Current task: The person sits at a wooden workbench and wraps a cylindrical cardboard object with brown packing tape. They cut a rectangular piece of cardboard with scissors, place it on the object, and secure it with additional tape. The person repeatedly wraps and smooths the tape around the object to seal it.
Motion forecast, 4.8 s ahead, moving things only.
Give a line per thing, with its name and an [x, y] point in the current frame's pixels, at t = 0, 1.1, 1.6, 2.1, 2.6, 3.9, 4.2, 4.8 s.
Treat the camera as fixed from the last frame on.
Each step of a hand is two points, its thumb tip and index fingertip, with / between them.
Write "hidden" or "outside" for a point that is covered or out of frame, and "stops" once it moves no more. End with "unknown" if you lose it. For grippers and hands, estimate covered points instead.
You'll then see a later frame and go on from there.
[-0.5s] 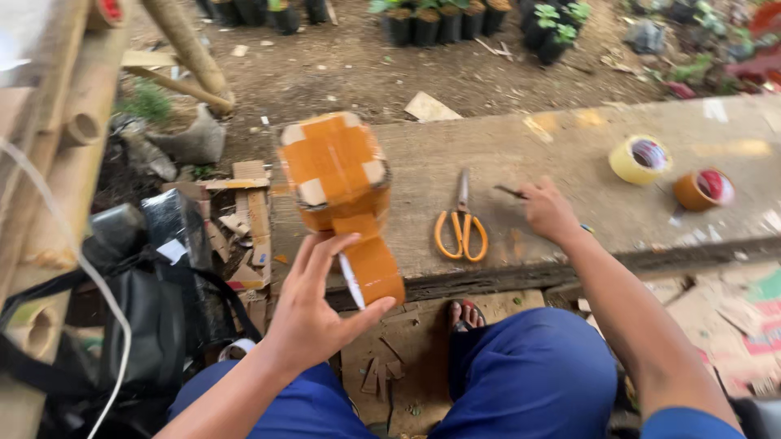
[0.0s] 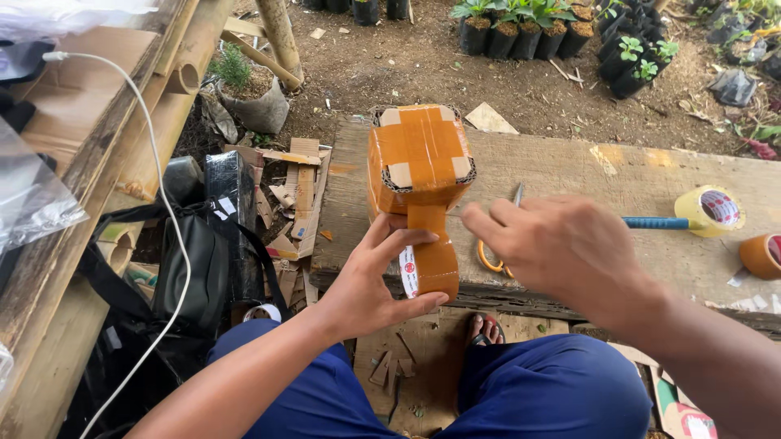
long cardboard box wrapped in brown tape: [419, 171] [402, 182] [407, 190] [408, 191] [418, 189] [486, 197] [399, 215] [391, 215]
brown packing tape roll: [430, 270] [412, 282] [374, 260] [332, 235] [285, 207] [280, 250] [307, 259] [348, 274]
blue utility knife: [647, 223] hidden hidden hidden [610, 250] hidden [615, 248] [615, 248]
left hand: [442, 302]/[435, 237] [420, 312]/[422, 246] [306, 289]/[329, 207] [332, 207]/[398, 145] [343, 212]/[401, 138] [286, 261]/[276, 181] [313, 281]/[318, 197] [352, 291]/[373, 216]
right hand: [507, 235]/[484, 215] [420, 222]/[431, 179] [409, 228]/[432, 182] [424, 239]/[430, 177] [564, 220]/[573, 210] [542, 181]/[562, 160] [455, 177]/[463, 179] [469, 181]/[476, 173]

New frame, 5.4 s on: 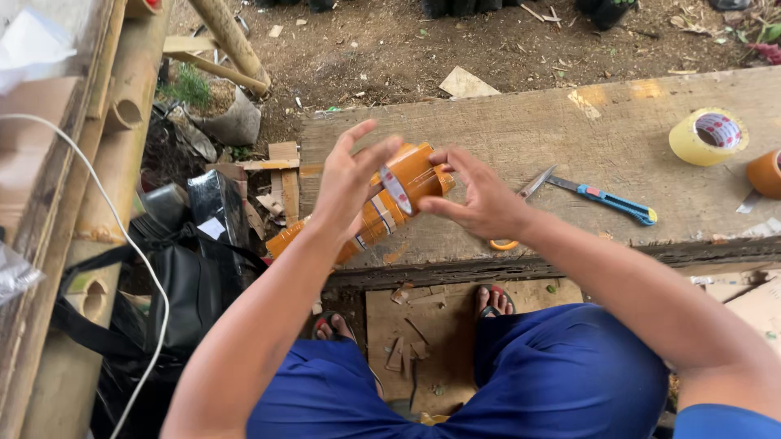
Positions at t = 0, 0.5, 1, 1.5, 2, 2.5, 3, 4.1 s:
brown packing tape roll: [411, 180] [468, 237] [455, 219] [454, 217] [453, 217] [451, 212] stops
left hand: [400, 154]/[368, 124] [416, 141]/[391, 119] [412, 137]/[393, 120] [411, 135]/[395, 124] [404, 177]/[417, 124] [412, 219]/[417, 131] [407, 212]/[413, 128] [413, 212]/[421, 141]
right hand: [434, 203]/[432, 173] [455, 206]/[458, 223] [459, 203]/[451, 212] [456, 199]/[450, 210] [455, 201]/[448, 209] [454, 198]/[446, 209] stops

